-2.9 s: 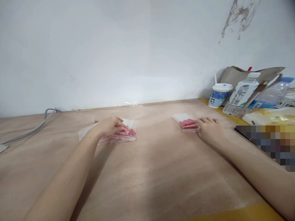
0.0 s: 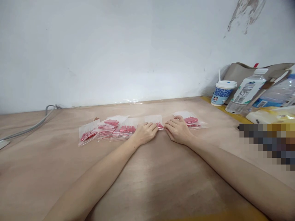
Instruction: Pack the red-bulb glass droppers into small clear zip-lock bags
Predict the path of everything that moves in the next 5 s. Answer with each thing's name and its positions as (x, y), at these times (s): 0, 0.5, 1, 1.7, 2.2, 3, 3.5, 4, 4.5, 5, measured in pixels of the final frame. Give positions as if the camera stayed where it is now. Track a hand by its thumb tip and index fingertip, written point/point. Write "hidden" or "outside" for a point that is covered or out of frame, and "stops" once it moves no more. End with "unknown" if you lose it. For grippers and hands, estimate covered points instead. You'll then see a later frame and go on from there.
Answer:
clear zip-lock bag of red-bulb droppers: (154, 122) (156, 124) (155, 124) (187, 119) stops
clear zip-lock bag of red-bulb droppers: (127, 126) (127, 126) (127, 126) (128, 127) (154, 125) (153, 125) (153, 124) (154, 122) (155, 124) (154, 125)
left hand: (157, 129)/(155, 131) (148, 131)/(145, 133) (149, 135)/(147, 130) (129, 132)/(134, 128) (155, 135)/(155, 127) (151, 132)/(154, 129) (153, 135)/(155, 132) (162, 130)/(162, 132) (153, 132)/(151, 134) (145, 132)/(143, 135)
right hand: (166, 127)/(165, 129) (170, 127)/(168, 128) (164, 129)/(158, 126) (195, 123)/(194, 117) (161, 138)/(157, 130) (167, 134)/(161, 131) (166, 130)/(165, 133) (166, 130)/(164, 131) stops

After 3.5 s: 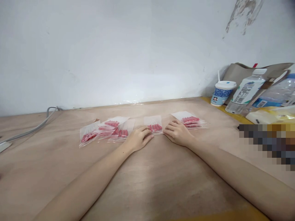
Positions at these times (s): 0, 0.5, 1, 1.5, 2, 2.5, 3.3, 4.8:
clear zip-lock bag of red-bulb droppers: (153, 125) (154, 123) (155, 125) (154, 126) (160, 120) (182, 119) stops
clear zip-lock bag of red-bulb droppers: hidden hidden hidden hidden hidden (117, 125) (145, 128) (148, 126)
left hand: (154, 136)/(155, 133) (162, 131)/(162, 133) (153, 133)/(152, 135) (145, 133)/(143, 136) (132, 123)/(130, 120) (119, 126)/(119, 125) (147, 141)/(149, 132) (158, 134)/(158, 135)
right hand: (166, 131)/(165, 134) (166, 131)/(165, 132) (167, 130)/(166, 132) (167, 131)/(166, 132) (170, 119)/(168, 120) (192, 125)/(188, 120) (160, 136)/(156, 131) (160, 133)/(160, 134)

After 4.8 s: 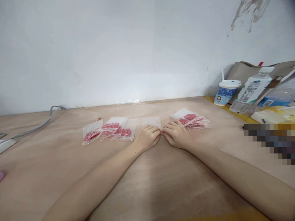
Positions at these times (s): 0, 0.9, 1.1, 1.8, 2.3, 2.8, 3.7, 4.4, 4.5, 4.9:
clear zip-lock bag of red-bulb droppers: (151, 125) (153, 127) (152, 127) (154, 127) (178, 119) (180, 117) (183, 116) stops
clear zip-lock bag of red-bulb droppers: (113, 124) (113, 124) (113, 124) (113, 124) (114, 124) (114, 125) (138, 121) (155, 126) (155, 126) (154, 124)
left hand: (160, 133)/(160, 134) (147, 135)/(147, 137) (146, 135)/(144, 138) (150, 139)/(148, 130) (120, 133)/(119, 121) (112, 132)/(118, 125) (135, 121)/(135, 123) (153, 137)/(153, 135) (156, 138)/(155, 134) (164, 132)/(164, 133)
right hand: (163, 132)/(163, 133) (165, 132)/(165, 133) (166, 132)/(165, 134) (165, 130)/(163, 133) (182, 121)/(189, 122) (172, 123)/(175, 125) (166, 129)/(166, 129) (166, 132)/(167, 134) stops

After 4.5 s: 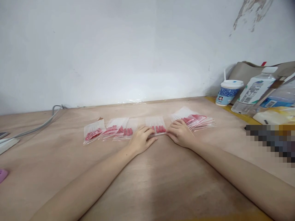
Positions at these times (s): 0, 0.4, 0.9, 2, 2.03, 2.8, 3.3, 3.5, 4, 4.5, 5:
clear zip-lock bag of red-bulb droppers: (156, 126) (155, 124) (156, 125) (154, 127) (155, 127) (182, 122) (182, 120) stops
clear zip-lock bag of red-bulb droppers: hidden hidden hidden hidden hidden (116, 127) (111, 129) (118, 126) (142, 125) (155, 128) (155, 127)
left hand: (157, 138)/(156, 134) (165, 132)/(165, 133) (162, 132)/(161, 134) (141, 143)/(141, 124) (138, 143)/(138, 123) (119, 129)/(124, 129) (105, 137)/(115, 125) (111, 131)/(118, 125) (138, 124)/(141, 123) (155, 136)/(156, 129) (152, 136)/(156, 129)
right hand: (167, 132)/(167, 134) (167, 132)/(167, 133) (168, 131)/(168, 133) (169, 130)/(164, 131) (170, 130)/(164, 131) (182, 131)/(184, 124) (182, 132)/(183, 127) (182, 131)/(183, 128) (182, 131)/(182, 129) (166, 141)/(164, 131) (164, 133)/(161, 129)

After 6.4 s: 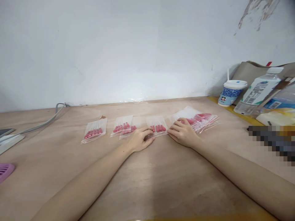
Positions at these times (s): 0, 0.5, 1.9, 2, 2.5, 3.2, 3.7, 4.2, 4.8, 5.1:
clear zip-lock bag of red-bulb droppers: (157, 126) (157, 123) (162, 125) (162, 124) (186, 116) stops
clear zip-lock bag of red-bulb droppers: (132, 127) (132, 127) (132, 127) (132, 127) (132, 127) (130, 128) (152, 129) (154, 127) (153, 127) (151, 126)
clear zip-lock bag of red-bulb droppers: (123, 126) (123, 126) (123, 126) (122, 124) (121, 124) (117, 123) (110, 129) stops
left hand: (154, 137)/(157, 134) (166, 133)/(167, 134) (137, 134)/(137, 128) (134, 131)/(134, 124) (127, 130)/(130, 123) (121, 127)/(124, 124) (146, 142)/(149, 130) (148, 139)/(153, 132) (150, 138)/(154, 131) (157, 134)/(159, 134)
right hand: (170, 131)/(169, 133) (170, 131)/(169, 132) (174, 129)/(172, 126) (172, 129)/(168, 127) (197, 116)/(192, 115) (137, 141)/(132, 130) (164, 139)/(157, 131) (169, 136)/(162, 134) (165, 132)/(164, 134) (163, 131)/(162, 133)

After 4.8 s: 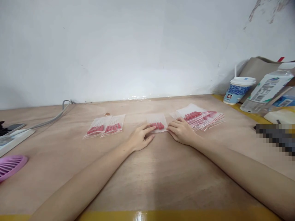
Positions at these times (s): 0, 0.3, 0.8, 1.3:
left hand: (153, 134)/(157, 127) (161, 131)/(163, 131) (164, 129)/(163, 130) (159, 129)/(158, 131)

